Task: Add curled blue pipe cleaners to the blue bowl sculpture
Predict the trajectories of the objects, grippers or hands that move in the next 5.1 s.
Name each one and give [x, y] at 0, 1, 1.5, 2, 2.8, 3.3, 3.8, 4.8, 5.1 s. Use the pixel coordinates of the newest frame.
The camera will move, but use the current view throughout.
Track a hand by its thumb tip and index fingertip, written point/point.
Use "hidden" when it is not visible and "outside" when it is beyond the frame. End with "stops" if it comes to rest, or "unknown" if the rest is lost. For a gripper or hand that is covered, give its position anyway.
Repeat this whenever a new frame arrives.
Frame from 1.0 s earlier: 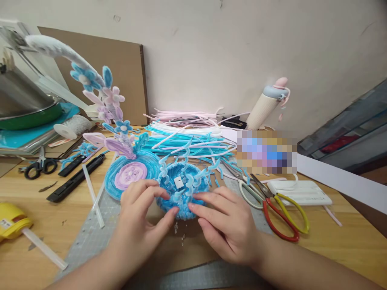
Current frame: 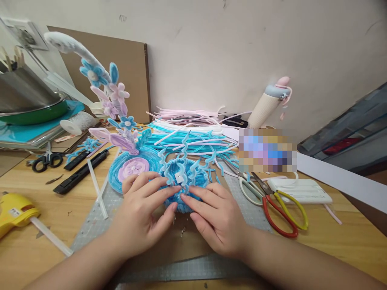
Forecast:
left hand: [171, 201]/[182, 191] [166, 196]/[175, 198] [166, 195]/[175, 197] [164, 210]/[182, 200] [181, 218]/[189, 200] [161, 193]/[162, 190] [169, 188]/[169, 183] [169, 188]/[170, 189] [170, 188]/[170, 189]

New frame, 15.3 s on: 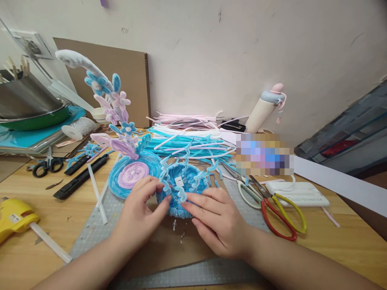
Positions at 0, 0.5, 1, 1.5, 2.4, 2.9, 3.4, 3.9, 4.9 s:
left hand: [167, 194]/[166, 194] [162, 208]/[174, 204] [168, 214]/[187, 201] [169, 213]/[189, 199] [177, 213]/[181, 209] [181, 217]/[181, 208] [179, 215]/[179, 212] [179, 211]/[179, 204] [180, 213]/[180, 209]
right hand: [197, 219]/[182, 206] [198, 219]/[182, 206] [198, 219]/[183, 206] [215, 215]/[196, 204] [197, 210]/[196, 206] [195, 212]/[191, 211] [196, 214]/[188, 209] stops

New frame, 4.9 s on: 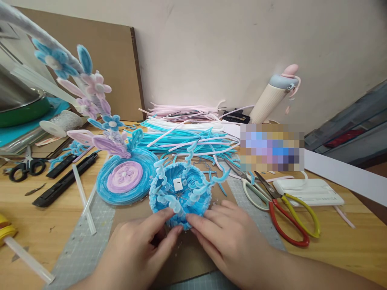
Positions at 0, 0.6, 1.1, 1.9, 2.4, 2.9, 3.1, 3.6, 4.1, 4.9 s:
blue pipe cleaner bowl sculpture: [180, 196] [180, 196] [180, 196] [180, 196] [180, 196] [180, 196] [180, 195] [180, 193] [185, 188] [185, 195]
left hand: [177, 226]/[178, 219] [179, 229]/[163, 249] [166, 233]/[175, 233] [175, 236]/[188, 219] [176, 236]/[189, 219] [176, 238]/[189, 218] [177, 237]/[189, 217] [158, 233]/[173, 224] [149, 195]/[145, 177] [161, 195]/[162, 191]
right hand: [197, 227]/[187, 220] [197, 226]/[187, 219] [198, 227]/[187, 221] [197, 226]/[186, 219] [198, 225]/[187, 218] [197, 227]/[187, 219] [197, 226]/[187, 219] [205, 217]/[193, 212] [219, 187]/[210, 181] [206, 180]/[209, 177]

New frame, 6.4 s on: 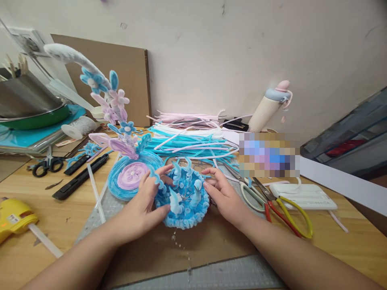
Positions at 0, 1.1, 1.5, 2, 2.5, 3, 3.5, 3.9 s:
left hand: [168, 204]/[173, 180] [173, 204]/[176, 192] [170, 202]/[176, 188] [160, 195]/[161, 166] [152, 192]/[150, 181] [163, 224]/[179, 211] [158, 225]/[174, 210] [160, 222]/[176, 197]
right hand: [202, 181]/[202, 175] [202, 181]/[201, 175] [202, 182]/[201, 175] [206, 178]/[204, 175] [215, 176]/[201, 174] [209, 181]/[196, 176] [203, 189]/[195, 180] [204, 190]/[195, 180]

